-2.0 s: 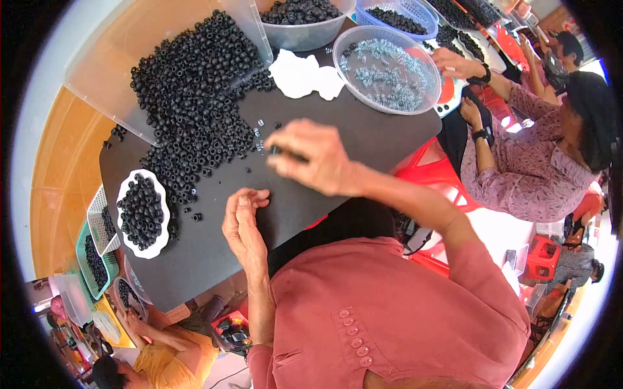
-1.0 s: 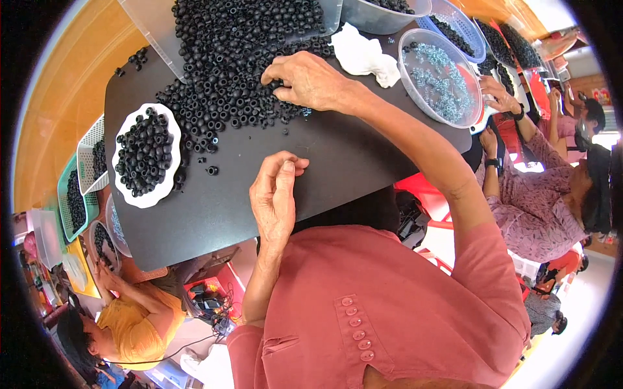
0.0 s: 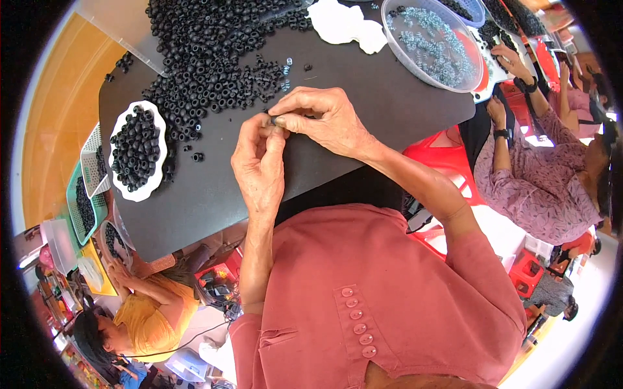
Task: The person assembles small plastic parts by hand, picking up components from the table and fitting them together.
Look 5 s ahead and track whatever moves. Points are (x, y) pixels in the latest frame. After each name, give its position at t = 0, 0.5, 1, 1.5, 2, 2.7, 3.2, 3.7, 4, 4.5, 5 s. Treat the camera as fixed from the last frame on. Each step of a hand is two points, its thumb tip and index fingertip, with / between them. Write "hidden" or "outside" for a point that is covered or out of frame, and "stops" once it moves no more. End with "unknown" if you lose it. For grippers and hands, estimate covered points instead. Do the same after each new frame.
black rounded plastic cap: (274, 121) (273, 126) (276, 123) (279, 121) (277, 121) (281, 129) (272, 130) (279, 132) stops
small translucent blue insert: hidden hidden hidden hidden hidden (289, 60) (282, 64) (280, 131) stops
left hand: (274, 127)/(275, 117) (267, 131)/(271, 121) (276, 130)/(274, 114) (264, 125)/(281, 113) (263, 123)/(269, 111) (273, 134)/(282, 126) (269, 135)/(272, 125) (282, 137)/(281, 126) stops
right hand: (283, 120)/(273, 115) (283, 121)/(276, 118) (286, 120)/(278, 114) (284, 130)/(271, 115) (283, 131)/(272, 114) (293, 113)/(289, 110) (293, 65)/(285, 58) (293, 129)/(286, 124) (291, 133)/(285, 128) (296, 134)/(290, 128) (295, 138)/(287, 128)

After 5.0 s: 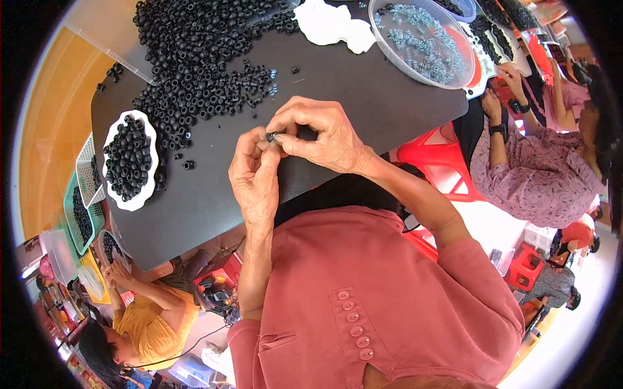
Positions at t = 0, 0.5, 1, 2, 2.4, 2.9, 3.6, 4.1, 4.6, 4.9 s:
black rounded plastic cap: (272, 137) (268, 138) (262, 139) (271, 139) (259, 142) (243, 148) (252, 147) (261, 143) stops
small black plastic ring: (295, 70) (295, 70) (294, 71) (297, 82) stops
right hand: (283, 141)/(275, 131) (280, 139)/(273, 133) (296, 75)/(286, 66) (280, 134)/(273, 133) (294, 111)/(289, 108) (270, 103)/(263, 96) (267, 132)/(254, 129) (272, 125)/(260, 120) (276, 129)/(263, 129) (273, 130)/(258, 127)

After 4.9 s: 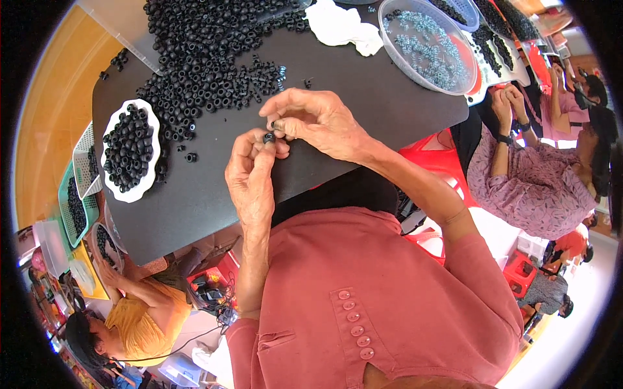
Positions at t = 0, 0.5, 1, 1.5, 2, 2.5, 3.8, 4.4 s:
black rounded plastic cap: (269, 138) (271, 137) (272, 139) (274, 132) (279, 132) (280, 129) (276, 123) hidden
left hand: (267, 143)/(270, 134) (268, 144)/(271, 133) (269, 144)/(274, 132) (270, 142)/(276, 131) (271, 137)/(280, 130) (271, 134)/(283, 123) (258, 141)/(268, 133) (273, 142)/(281, 140)
right hand: (281, 126)/(266, 122) (282, 128)/(265, 126) (281, 131)/(272, 135) (283, 138)/(269, 129) (285, 145)/(269, 124) (284, 139)/(269, 123) (278, 131)/(274, 117) outside

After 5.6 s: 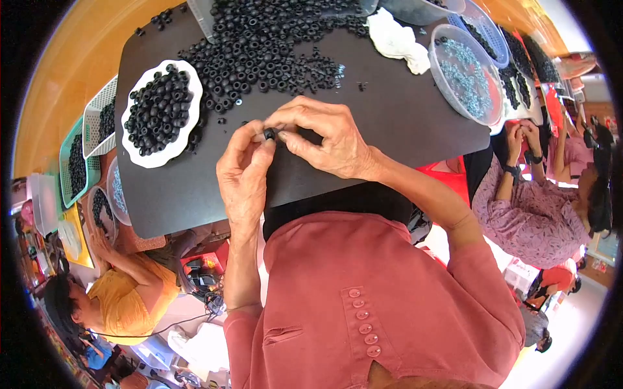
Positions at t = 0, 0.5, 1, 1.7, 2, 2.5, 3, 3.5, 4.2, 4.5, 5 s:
black rounded plastic cap: (270, 133) (311, 128) (312, 138) (313, 128) (321, 135) (320, 136) (330, 138) (331, 127) (325, 124) stops
small black plastic ring: (362, 87) (362, 87) (362, 87) (362, 87) (356, 85) (357, 118) stops
left hand: (269, 143)/(265, 125) (305, 135)/(304, 117) (304, 135)/(317, 133) (312, 132)/(317, 124) (315, 140)/(322, 129) (318, 143)/(322, 132) (328, 143)/(332, 133) (326, 129)/(333, 121) (323, 130)/(327, 122) stops
right hand: (287, 135)/(273, 121) (321, 137)/(314, 121) (321, 146)/(316, 131) (349, 113)/(346, 109) (357, 88)/(355, 81) (349, 81)/(342, 73) (335, 84)/(330, 77) (343, 93)/(338, 87) (335, 121)/(328, 117) (336, 119)/(329, 113) (335, 123)/(330, 119)

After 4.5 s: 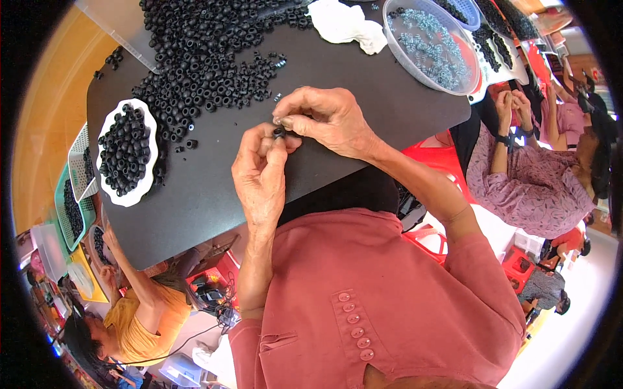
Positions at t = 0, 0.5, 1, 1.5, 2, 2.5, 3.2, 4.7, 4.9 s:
black rounded plastic cap: (278, 132) (275, 133) (276, 131) (277, 133) (283, 133) (245, 146) (271, 139) (276, 132) (275, 135)
small black plastic ring: (298, 122) (298, 122) (298, 122) (298, 122) (298, 122) (298, 122) (272, 132) hidden hidden
left hand: (277, 140)/(279, 129) (277, 141)/(276, 128) (278, 139)/(276, 125) (279, 140)/(277, 126) (279, 141)/(282, 125) (244, 150)/(245, 140) (270, 147)/(272, 133) (270, 136)/(276, 126) (269, 137)/(274, 126)
right hand: (288, 123)/(279, 119) (286, 128)/(279, 125) (286, 121)/(282, 118) (285, 125)/(283, 127) (286, 122)/(286, 118) (308, 109)/(303, 104) (284, 130)/(271, 125) (283, 140)/(270, 120) (282, 140)/(270, 124)

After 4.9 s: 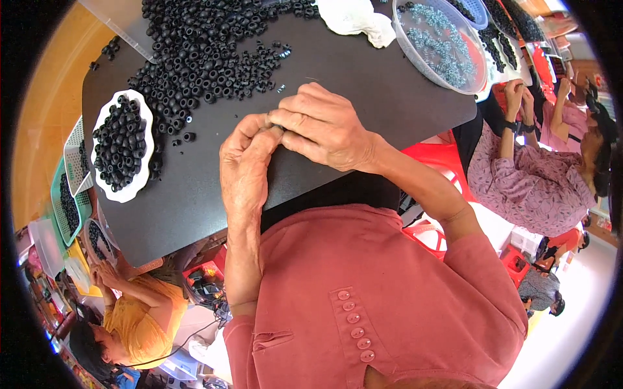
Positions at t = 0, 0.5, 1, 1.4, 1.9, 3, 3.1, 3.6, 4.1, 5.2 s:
black rounded plastic cap: (278, 127) (285, 115) hidden hidden hidden hidden hidden hidden hidden hidden
black rounded plastic cap: (189, 136) (189, 136) (189, 136) (189, 136) (205, 135) (271, 132) (271, 131) (259, 129) (263, 134) (263, 135)
small translucent blue insert: (281, 88) (281, 88) (281, 88) (281, 88) (281, 88) (276, 91) (275, 91) (300, 148) hidden (294, 88)
left hand: (271, 130)/(277, 118) (256, 124)/(263, 116) (259, 135)/(265, 128) (261, 155)/(266, 149) (215, 167)/(218, 157) (270, 138)/(272, 126) (268, 138)/(271, 126) (255, 136)/(259, 125) (260, 139)/(262, 126) (263, 140)/(264, 130)
right hand: (285, 133)/(274, 116) (281, 129)/(277, 109) outside (214, 91)/(203, 83) (216, 141)/(204, 132) (282, 83)/(273, 75) (284, 84)/(274, 77) (304, 152)/(293, 124) (303, 122)/(298, 115) (298, 95)/(290, 88)

